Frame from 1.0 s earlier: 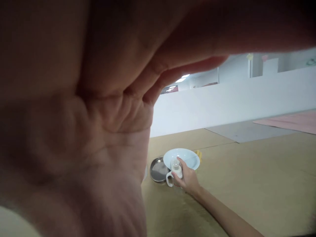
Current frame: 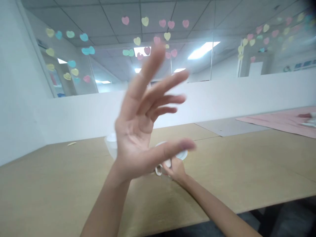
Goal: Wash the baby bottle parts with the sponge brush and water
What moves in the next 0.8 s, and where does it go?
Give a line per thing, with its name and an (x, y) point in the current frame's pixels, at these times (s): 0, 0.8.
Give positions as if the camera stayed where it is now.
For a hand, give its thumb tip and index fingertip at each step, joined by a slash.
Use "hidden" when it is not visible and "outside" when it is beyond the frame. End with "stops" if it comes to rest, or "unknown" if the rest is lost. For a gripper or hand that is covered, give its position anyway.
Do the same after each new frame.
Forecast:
left hand: (177, 130)/(153, 78) (162, 160)/(162, 152)

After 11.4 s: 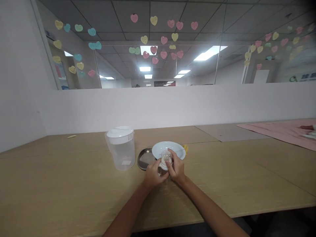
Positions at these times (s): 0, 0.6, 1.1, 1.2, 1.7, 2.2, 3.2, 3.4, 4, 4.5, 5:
clear bottle cap: (167, 157) (170, 155) (178, 150) (179, 146) (177, 151) hidden hidden hidden hidden hidden hidden
right hand: (167, 162)/(168, 150) (170, 161)/(174, 150) (176, 156)/(181, 147) (177, 152)/(179, 143) (177, 158)/(171, 151) (176, 157)/(171, 156) (172, 153)/(169, 157) (173, 153)/(170, 158) (164, 161)/(165, 157) (166, 160)/(166, 152) (172, 156)/(168, 148)

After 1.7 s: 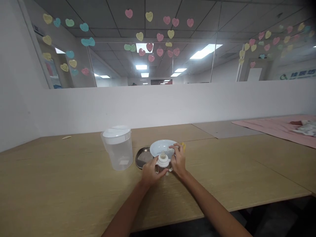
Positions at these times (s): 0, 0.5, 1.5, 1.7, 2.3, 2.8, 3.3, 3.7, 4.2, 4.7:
right hand: (174, 156)/(169, 149) (173, 155)/(169, 155) (170, 151)/(167, 156) (171, 151)/(168, 156) (162, 160)/(163, 156) (164, 159)/(163, 150) (170, 154)/(166, 147) (164, 162)/(167, 147) (167, 159)/(168, 147) (168, 158)/(168, 147)

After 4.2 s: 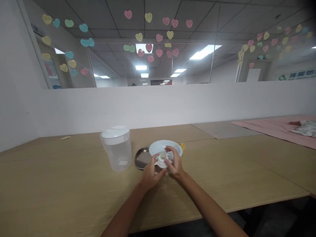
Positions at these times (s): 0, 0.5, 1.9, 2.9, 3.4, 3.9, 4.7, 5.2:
bottle nipple with white collar and straw: (162, 158) (162, 158) (174, 146) (181, 144) (184, 144) (186, 145) (184, 141) (185, 137)
right hand: (166, 160)/(167, 148) (167, 158)/(167, 147) (171, 150)/(172, 140) (178, 144)/(181, 142) unknown

